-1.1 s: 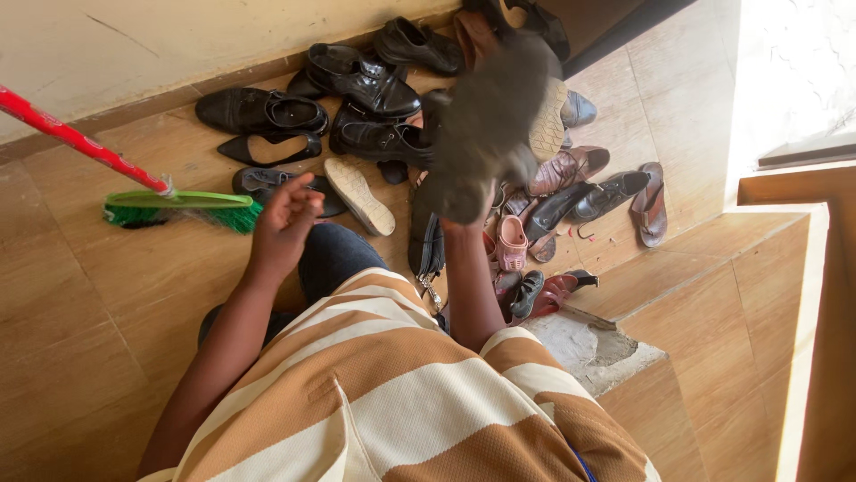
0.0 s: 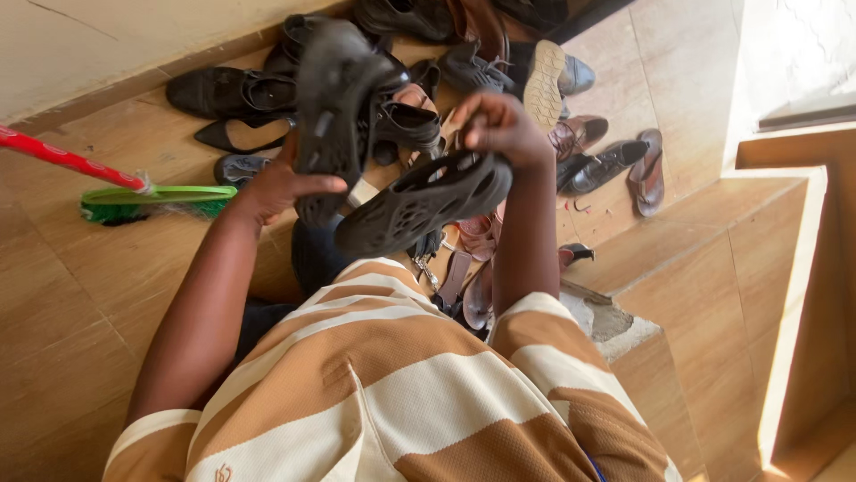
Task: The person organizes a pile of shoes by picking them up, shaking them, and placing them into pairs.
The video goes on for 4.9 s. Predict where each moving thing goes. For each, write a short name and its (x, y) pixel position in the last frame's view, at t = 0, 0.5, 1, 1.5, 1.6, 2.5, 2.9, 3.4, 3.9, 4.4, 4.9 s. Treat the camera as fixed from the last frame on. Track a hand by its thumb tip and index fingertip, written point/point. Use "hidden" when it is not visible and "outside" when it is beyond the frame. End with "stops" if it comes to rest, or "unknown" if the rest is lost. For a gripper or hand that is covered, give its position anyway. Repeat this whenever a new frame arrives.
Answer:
dark grey foam clog: (334, 118) (416, 188) (396, 187) (344, 143) (282, 93) (365, 83) (347, 91) (336, 115) (320, 145) (329, 176) (303, 169)
dark grey foam clog: (425, 202) (456, 239) (437, 211) (484, 160) (538, 144) (413, 99) (409, 106) (415, 112) (379, 157) (374, 158) (382, 146)
left hand: (343, 189)/(339, 128) (417, 219)/(422, 207) (403, 216)/(414, 216) (358, 179)/(320, 153) (325, 138)/(255, 112) (345, 92)/(298, 71) (336, 110)/(314, 101) (328, 150)/(351, 129) (325, 154)/(313, 135) (310, 194)/(310, 180) (287, 155)/(291, 141)
right hand: (464, 137)/(453, 121) (496, 173)/(459, 182) (486, 220)/(444, 208) (471, 188)/(500, 161) (513, 156)/(558, 137) (443, 116)/(481, 101) (431, 121)/(451, 109) (456, 143)/(431, 108) (410, 180)/(412, 128) (408, 176)/(416, 151) (413, 136)/(407, 140)

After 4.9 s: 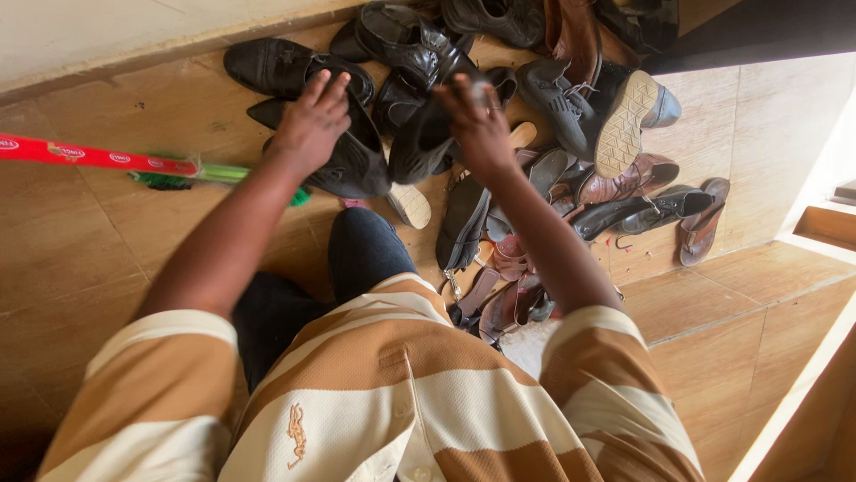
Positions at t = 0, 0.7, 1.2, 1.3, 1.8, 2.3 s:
dark grey foam clog: (345, 145) (247, 139) (259, 142) (260, 135) (321, 119) (322, 105)
dark grey foam clog: (431, 134) (491, 175) (451, 173) (443, 177) (508, 105) (435, 84)
left hand: (331, 128)/(338, 113) (306, 145)/(285, 135) (271, 150)/(312, 170) (277, 135)/(314, 155) (333, 175)/(296, 141) (297, 115)/(312, 146)
right hand: (466, 130)/(458, 132) (487, 198)/(492, 192) (445, 204)/(449, 192) (445, 209)/(448, 196) (521, 141)/(539, 122) (494, 112)/(506, 86)

